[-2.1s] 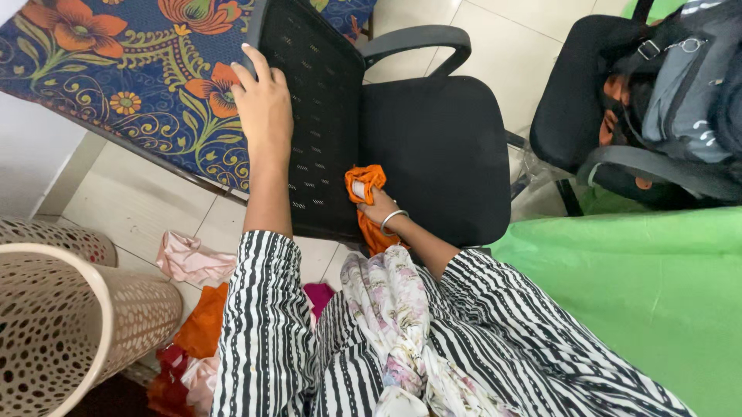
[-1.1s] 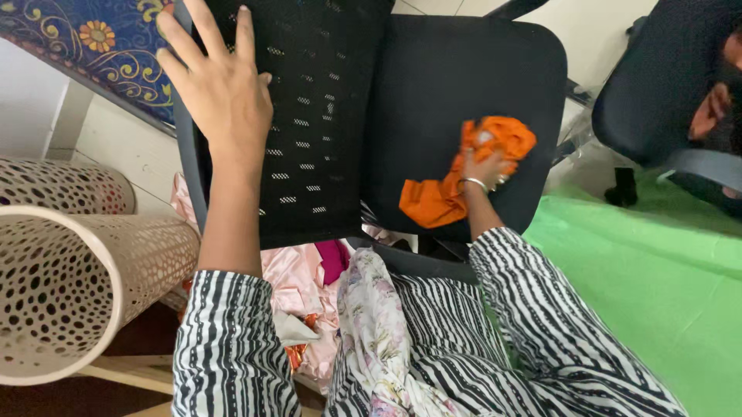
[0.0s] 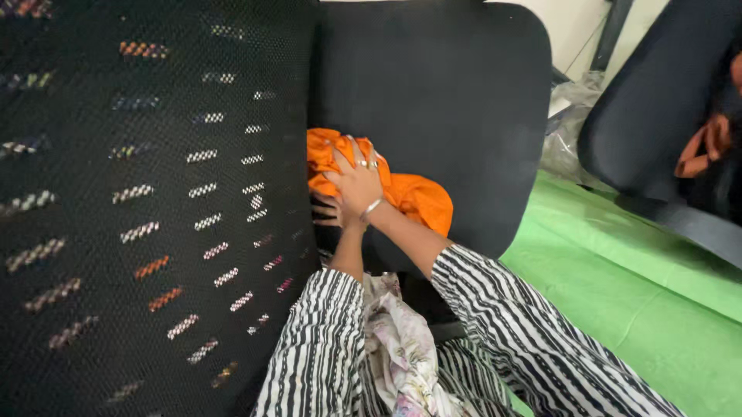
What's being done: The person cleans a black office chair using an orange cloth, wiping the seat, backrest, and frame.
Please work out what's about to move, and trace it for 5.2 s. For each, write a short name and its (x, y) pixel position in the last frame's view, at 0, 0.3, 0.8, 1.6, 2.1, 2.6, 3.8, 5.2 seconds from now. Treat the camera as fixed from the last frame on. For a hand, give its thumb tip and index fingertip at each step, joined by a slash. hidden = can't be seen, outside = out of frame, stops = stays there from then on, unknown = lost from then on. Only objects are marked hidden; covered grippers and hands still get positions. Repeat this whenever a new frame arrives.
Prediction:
orange cleaning cloth: (383, 180) (381, 84) (458, 109) (567, 172) (448, 217) (525, 154) (412, 125) (436, 184)
black mesh-back office chair: (383, 133) (383, 140) (376, 140) (419, 173) (436, 193) (420, 188) (379, 161) (355, 173)
left hand: (389, 199)/(325, 176) (386, 210)/(320, 190) (387, 212)/(318, 195) (388, 223)/(328, 173) (385, 229)/(355, 156) (376, 229)/(355, 154) (372, 203)/(351, 177) (411, 317)/(416, 305)
right hand: (336, 184)/(330, 171) (370, 90)/(368, 70) (443, 124)/(465, 111) (567, 182)/(601, 169) (441, 222)/(443, 209) (526, 158)/(542, 137) (413, 143)/(420, 129) (442, 175)/(440, 158)

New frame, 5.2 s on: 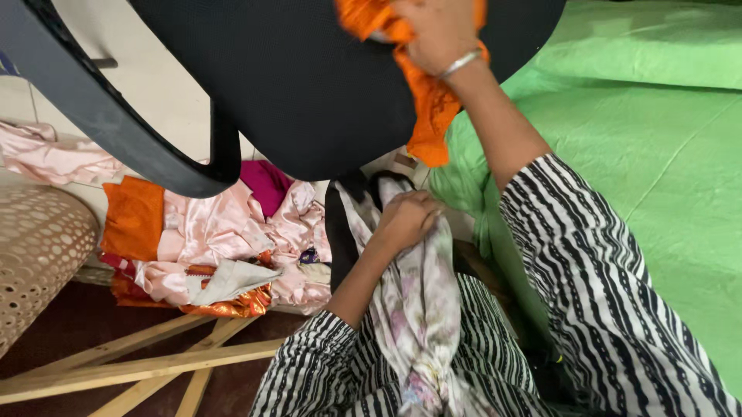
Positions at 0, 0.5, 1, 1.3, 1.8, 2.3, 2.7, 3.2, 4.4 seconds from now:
orange cleaning cloth: (415, 52) (402, 80) (386, 101) (377, 113) (530, 104) (482, 153) (531, 185) (555, 169) (505, 34)
black mesh-back office chair: (325, 46) (357, 56) (359, 78) (358, 72) (362, 67) (371, 64) (400, 64) (402, 67) (330, 17)
left hand: (429, 203)/(430, 190) (378, 110)/(313, 50) (377, 122)/(314, 52) (341, 100)/(314, 44) (370, 127)/(310, 47) (357, 147)/(316, 81) (421, 188)/(400, 146) (542, 204)/(545, 141) (505, 45)/outside
right hand: (420, 38)/(412, 18) (408, 106)/(402, 87) unknown

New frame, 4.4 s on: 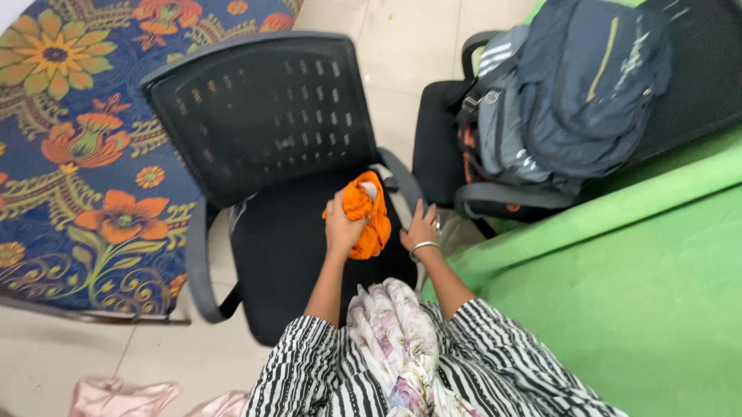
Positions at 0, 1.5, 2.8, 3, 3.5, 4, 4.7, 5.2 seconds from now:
orange cleaning cloth: (365, 212) (399, 186) (411, 242) (402, 254) (397, 270) (376, 298) (363, 307) (370, 305)
black mesh-back office chair: (301, 220) (303, 197) (316, 214) (319, 216) (321, 216) (333, 224) (334, 224) (345, 222)
left hand: (367, 215)/(349, 188) (420, 180)/(411, 162) (427, 245)/(430, 217) (429, 260)/(429, 230) (418, 280)/(422, 247) (396, 315)/(410, 286) (401, 307)/(407, 290) (416, 292)/(419, 280)
right hand: (401, 229)/(422, 198) (401, 236)/(417, 211) (426, 228)/(435, 218) (424, 233)/(435, 214) (422, 219)/(417, 208) (447, 157)/(464, 128) (454, 175)/(473, 156) (459, 180)/(480, 155)

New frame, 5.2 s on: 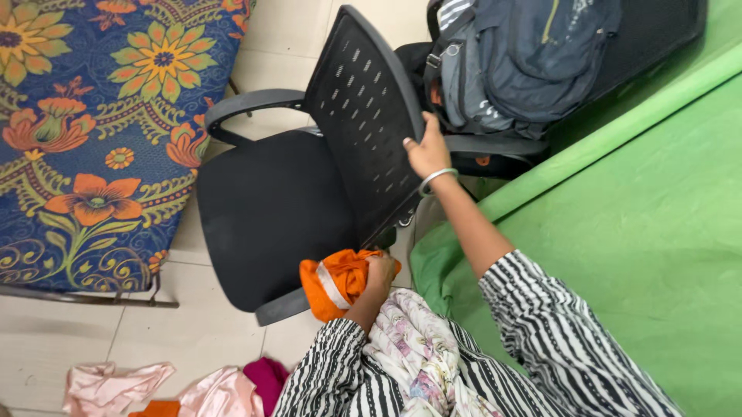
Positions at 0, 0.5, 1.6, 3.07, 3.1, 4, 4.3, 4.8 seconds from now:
orange cleaning cloth: (342, 280) (388, 268) (432, 235) (411, 106) (412, 107) (391, 173) (392, 109) (394, 120)
black mesh-back office chair: (301, 197) (310, 205) (363, 211) (364, 157) (364, 161) (309, 216) (304, 217) (287, 215)
left hand: (386, 262)/(389, 251) (391, 264)/(390, 238) (442, 188)/(424, 161) (396, 243)/(384, 213) (396, 244)/(385, 214) (397, 255)/(379, 226) (414, 234)/(398, 200) (424, 212)/(402, 174)
right hand: (406, 140)/(425, 113) (402, 176)/(396, 136) (430, 212)/(420, 200) (411, 102)/(401, 95) (414, 103)/(404, 94) (381, 191)/(368, 159) (378, 110)/(376, 82) (395, 137)/(399, 107)

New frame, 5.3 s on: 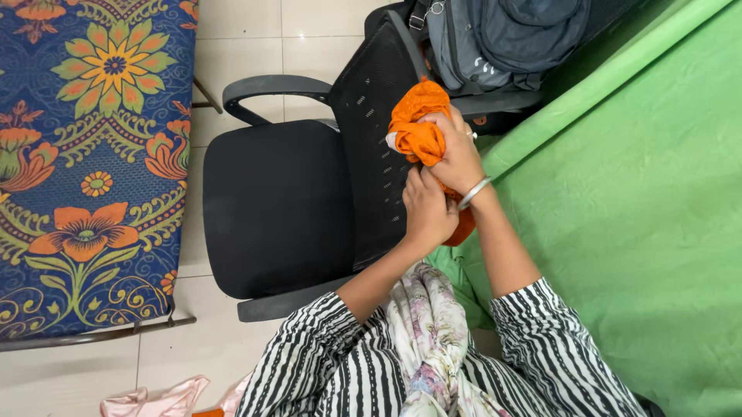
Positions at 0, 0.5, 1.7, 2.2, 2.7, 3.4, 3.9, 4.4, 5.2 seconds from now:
orange cleaning cloth: (422, 130) (417, 103) (406, 204) (418, 194) (411, 159) (366, 253) (402, 236) (311, 296) (341, 287)
black mesh-back office chair: (307, 203) (295, 216) (343, 225) (322, 243) (259, 265) (236, 271) (224, 286) (237, 253) (214, 277)
left hand: (451, 199)/(425, 162) (433, 242)/(417, 195) (377, 266)/(357, 242) (368, 278)/(366, 247) (373, 276)/(367, 233) (333, 310)/(318, 246) (295, 334)/(297, 299) (287, 319)/(274, 293) (244, 297)/(221, 312)
right hand: (422, 154)/(422, 121) (408, 113)/(410, 79) (378, 237)/(383, 207) (405, 212)/(404, 184) (411, 156)/(417, 129) (350, 257)/(362, 229) (411, 206)/(418, 184) (273, 309)/(282, 276) (353, 260)/(349, 232)

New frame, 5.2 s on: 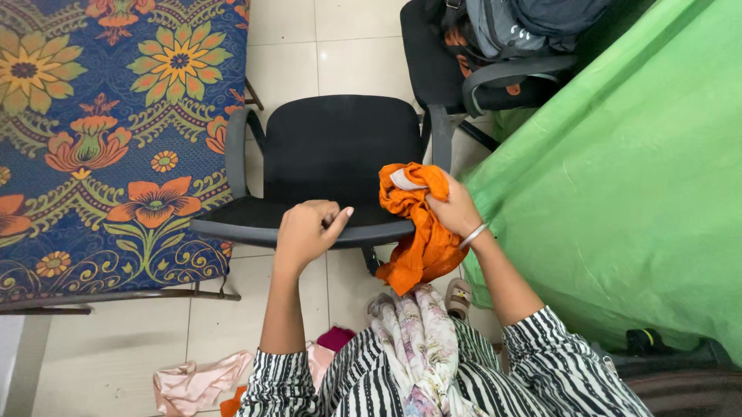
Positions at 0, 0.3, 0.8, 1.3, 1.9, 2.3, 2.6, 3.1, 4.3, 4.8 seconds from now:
orange cleaning cloth: (417, 220) (427, 221) (394, 116) (335, 199) (307, 225) (298, 210) (216, 211) (279, 234) (411, 178) (447, 117)
black mesh-back office chair: (342, 174) (336, 177) (340, 176) (339, 170) (340, 169) (334, 169) (334, 176) (337, 179) (339, 184) (355, 182)
left hand: (350, 210)/(330, 225) (355, 209)/(342, 177) (399, 242)/(383, 205) (341, 210)/(333, 183) (327, 241)/(311, 195) (327, 220)/(303, 190) (236, 219)/(203, 198) (283, 251)/(256, 233) (468, 192)/(470, 188) (516, 115)/(515, 109)
right hand: (428, 195)/(423, 170) (428, 183)/(425, 165) (412, 127)/(431, 87) (350, 189)/(349, 161) (349, 212)/(352, 210) (360, 214)/(361, 215) (368, 216)/(362, 220) (350, 226)/(345, 225) (355, 261)/(363, 248) (381, 266)/(381, 260)

